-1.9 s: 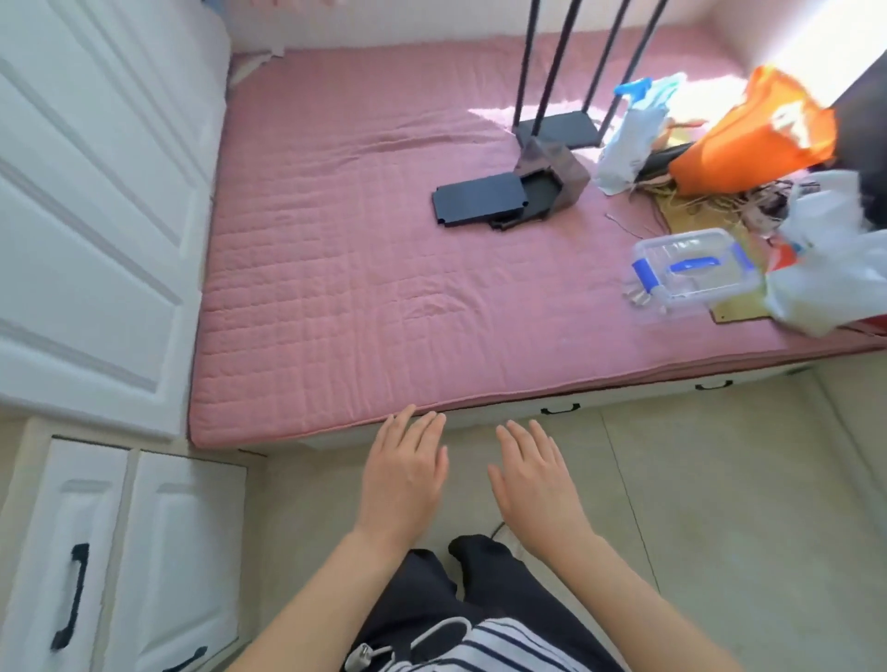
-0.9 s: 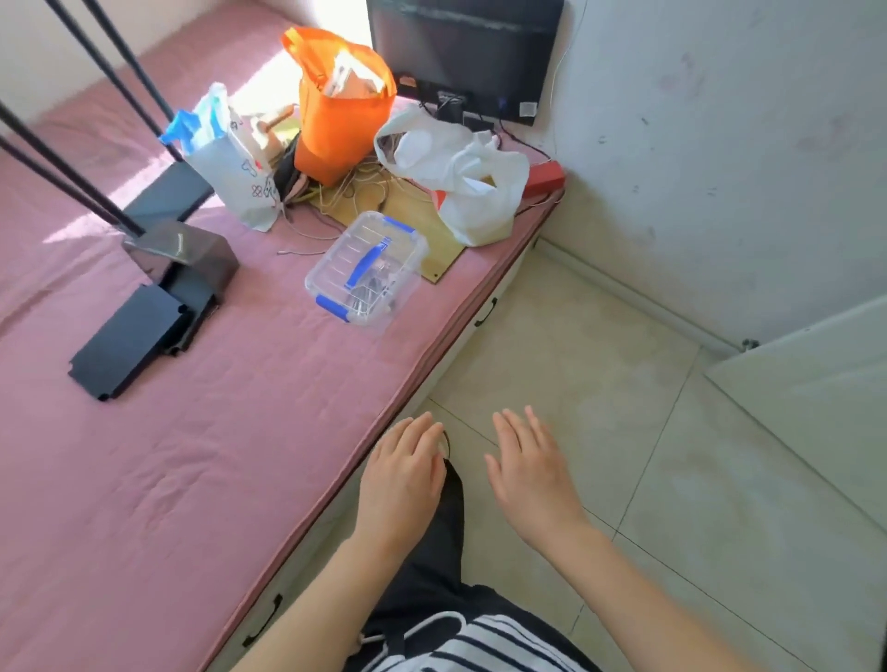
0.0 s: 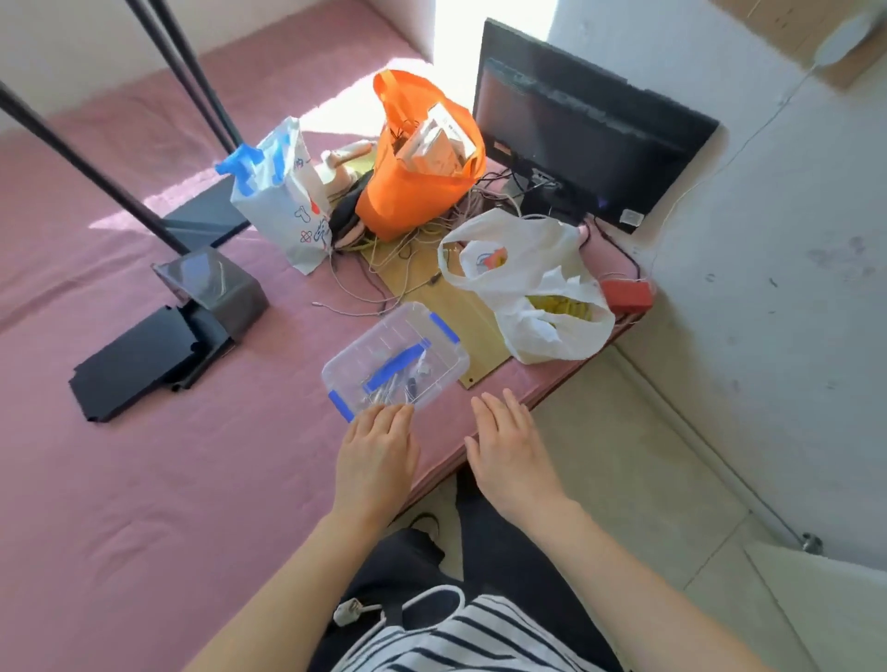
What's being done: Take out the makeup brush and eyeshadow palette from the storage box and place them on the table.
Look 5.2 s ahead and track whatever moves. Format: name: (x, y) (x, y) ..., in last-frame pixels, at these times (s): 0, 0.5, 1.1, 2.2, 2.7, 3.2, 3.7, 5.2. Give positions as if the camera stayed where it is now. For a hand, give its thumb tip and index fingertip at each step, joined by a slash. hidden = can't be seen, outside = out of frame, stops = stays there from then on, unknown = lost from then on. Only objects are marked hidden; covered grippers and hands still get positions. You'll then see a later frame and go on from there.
clear box lid with blue handle: (395, 364) (395, 364) (395, 364) (395, 364) (395, 364) (399, 366) (390, 351) (343, 324)
left hand: (405, 440)/(406, 412) (411, 394)/(400, 372) (356, 402)/(334, 391) (330, 414)/(345, 416) (345, 400)/(327, 397) (396, 380)/(385, 366) (383, 361)/(376, 348) (328, 336)/(327, 322)
right hand: (469, 439)/(481, 398) (471, 371)/(465, 341) (434, 336)/(429, 313) (449, 320)/(442, 312) (447, 324)/(437, 310) (417, 363)/(407, 347) (406, 347)/(402, 335) (358, 320)/(351, 312)

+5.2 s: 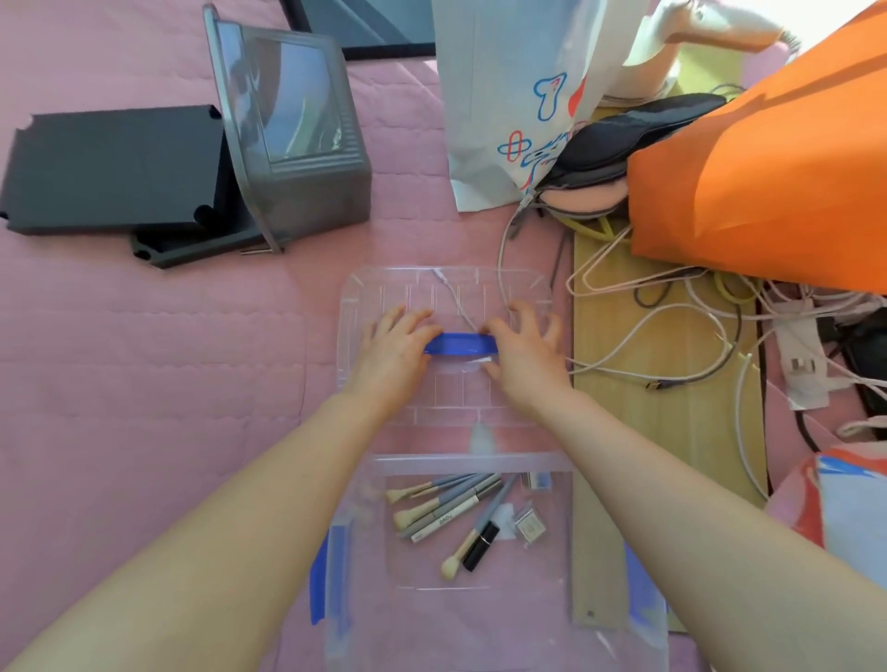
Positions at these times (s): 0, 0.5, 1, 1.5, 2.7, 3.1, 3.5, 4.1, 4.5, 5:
clear box lid with blue handle: (457, 345) (446, 328) stops
bunch of makeup pencils and black tube: (460, 518) (460, 518) (460, 518) (460, 518) (469, 509) (468, 506) (469, 501) (461, 503) stops
pair of small clear eyeshadow cases: (534, 506) (534, 506) (534, 506) (534, 506) (539, 481) hidden hidden hidden (522, 510) (526, 493)
left hand: (419, 348)/(435, 320) (397, 372)/(415, 345) (420, 534)/(436, 500) (475, 561)/(477, 536) (451, 529)/(441, 536) (434, 522)/(426, 495) (429, 501)/(438, 500) (440, 511)/(434, 500) (459, 521)/(440, 512) (458, 516)/(443, 507)
right hand: (487, 360)/(485, 334) (500, 386)/(513, 332) (540, 552)/(548, 504) (534, 575)/(533, 532) (522, 533)/(539, 500) (548, 519)/(533, 469) (530, 544)/(531, 500) (511, 520)/(511, 499) (507, 518)/(512, 489) (498, 492)/(516, 484)

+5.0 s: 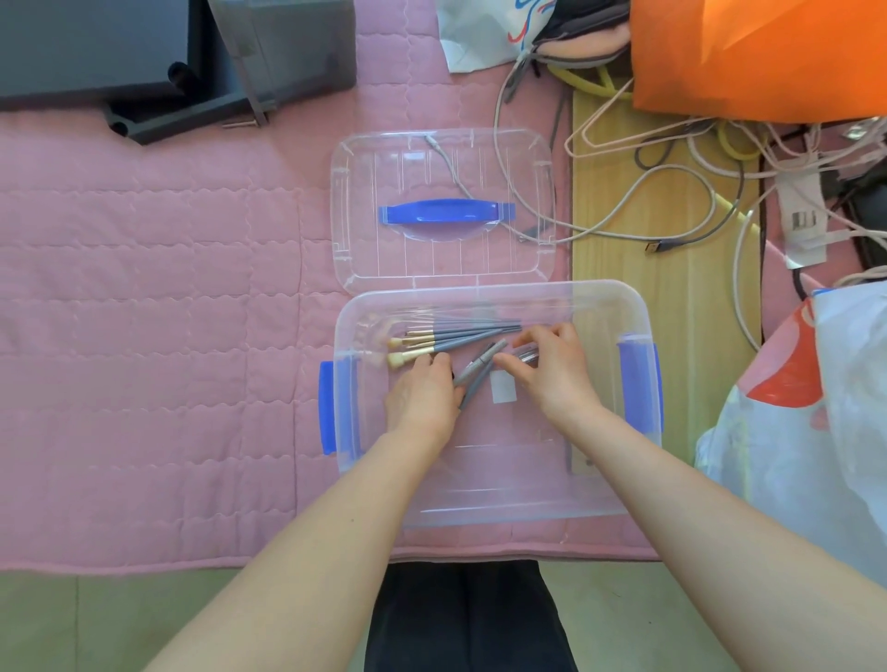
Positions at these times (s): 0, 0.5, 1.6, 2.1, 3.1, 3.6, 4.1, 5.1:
pair of small clear eyeshadow cases: (525, 356) (519, 386) hidden hidden hidden hidden hidden hidden
left hand: (460, 379)/(445, 373) (452, 384)/(437, 392) unknown
right hand: (498, 352)/(515, 347) (510, 343)/(524, 378) unknown

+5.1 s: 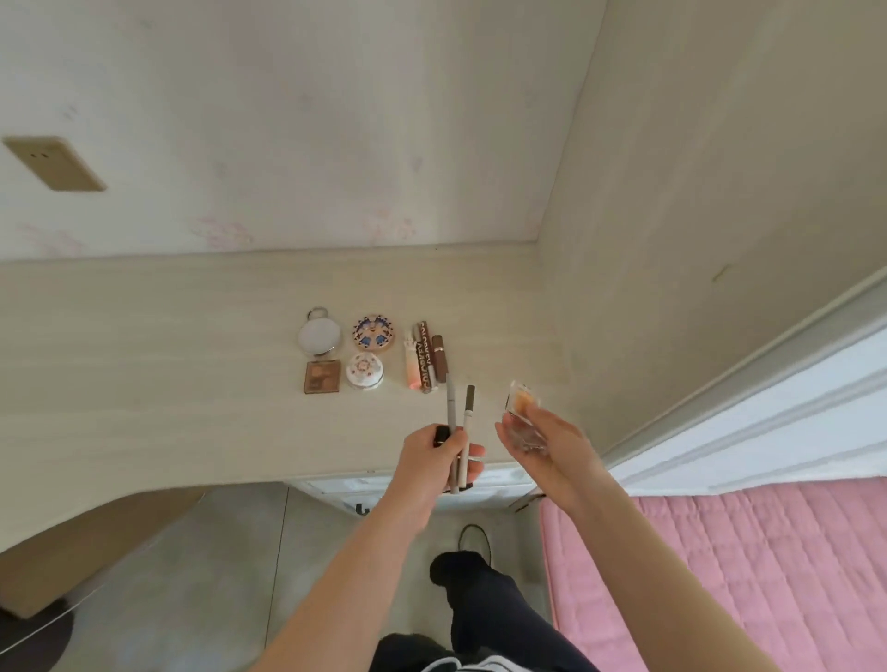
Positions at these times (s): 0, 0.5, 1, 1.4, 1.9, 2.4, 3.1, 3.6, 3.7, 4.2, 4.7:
bunch of makeup pencils and black tube: (456, 435) (470, 374) (456, 366) (455, 360) (455, 359) (454, 359) (454, 357) (450, 354) (449, 355) (454, 361) (454, 361)
pair of small clear eyeshadow cases: (524, 417) (519, 373) (502, 372) (495, 364) (491, 347) (505, 346) (495, 357) (486, 352) stops
left hand: (461, 431)/(467, 438) (477, 373)/(479, 379) (462, 367)/(456, 379) (458, 366)/(455, 373) (456, 362)/(449, 367) (481, 353)/(468, 360) (479, 352)/(464, 357) (472, 360)/(458, 361) (473, 360)/(458, 361) (467, 377)/(457, 372) (456, 403)/(465, 385)
right hand: (520, 404)/(509, 404) (511, 365)/(511, 364) (495, 360)/(500, 362) (494, 354)/(495, 354) (494, 350)/(498, 343) (507, 354)/(504, 351) (501, 368)/(500, 356) (490, 356)/(496, 347) (487, 354)/(495, 345) (495, 366)/(507, 350) (510, 416)/(525, 397)

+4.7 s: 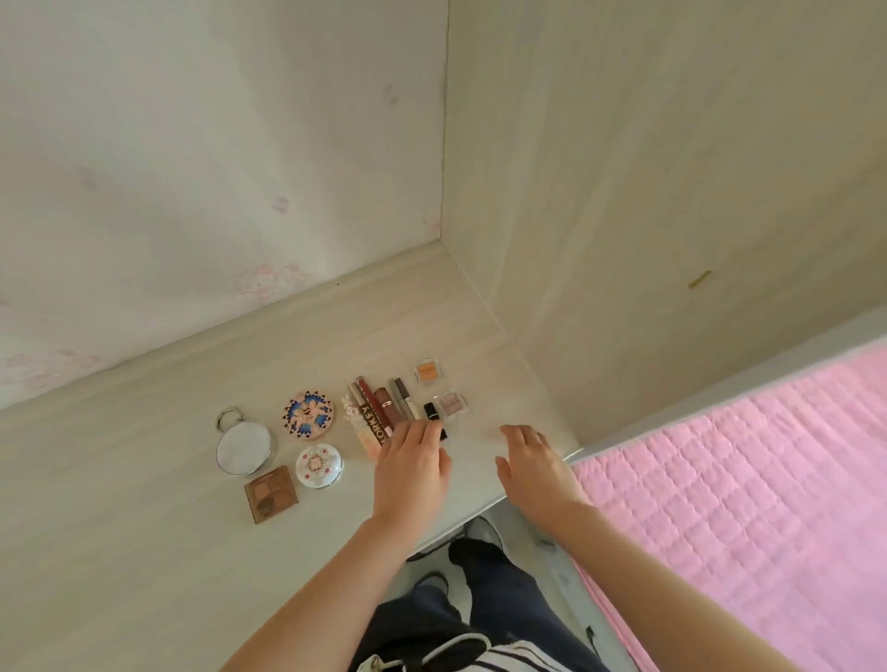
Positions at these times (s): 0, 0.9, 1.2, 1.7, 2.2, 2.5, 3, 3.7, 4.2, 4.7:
left hand: (437, 462)/(438, 438) outside outside outside unknown
right hand: (498, 452)/(502, 422) outside outside outside unknown

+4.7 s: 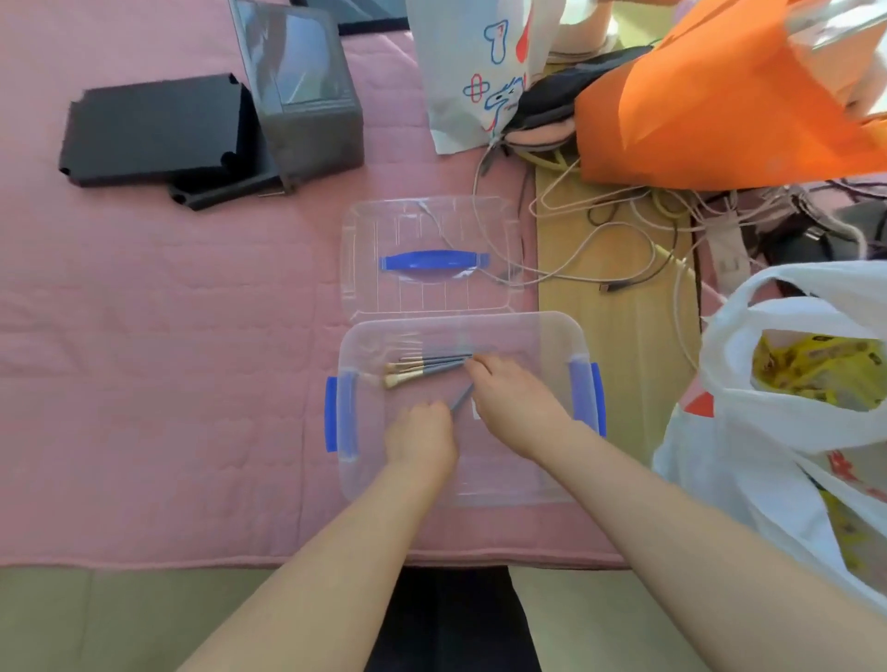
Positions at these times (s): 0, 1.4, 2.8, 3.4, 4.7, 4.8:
pair of thick makeup brushes: (441, 385) (422, 392) (410, 390) (407, 391) (334, 638) outside
bunch of thin makeup brushes: (430, 362) (440, 369) (450, 378) (449, 379) (496, 603) outside
left hand: (444, 428)/(439, 415) (427, 391)/(420, 400) (419, 388)/(411, 399) (414, 389)/(407, 398) (344, 609)/(378, 601) outside
right hand: (488, 389)/(469, 354) (484, 389)/(468, 370) (463, 387)/(467, 384) (457, 392)/(463, 387) (480, 606)/(442, 606) outside

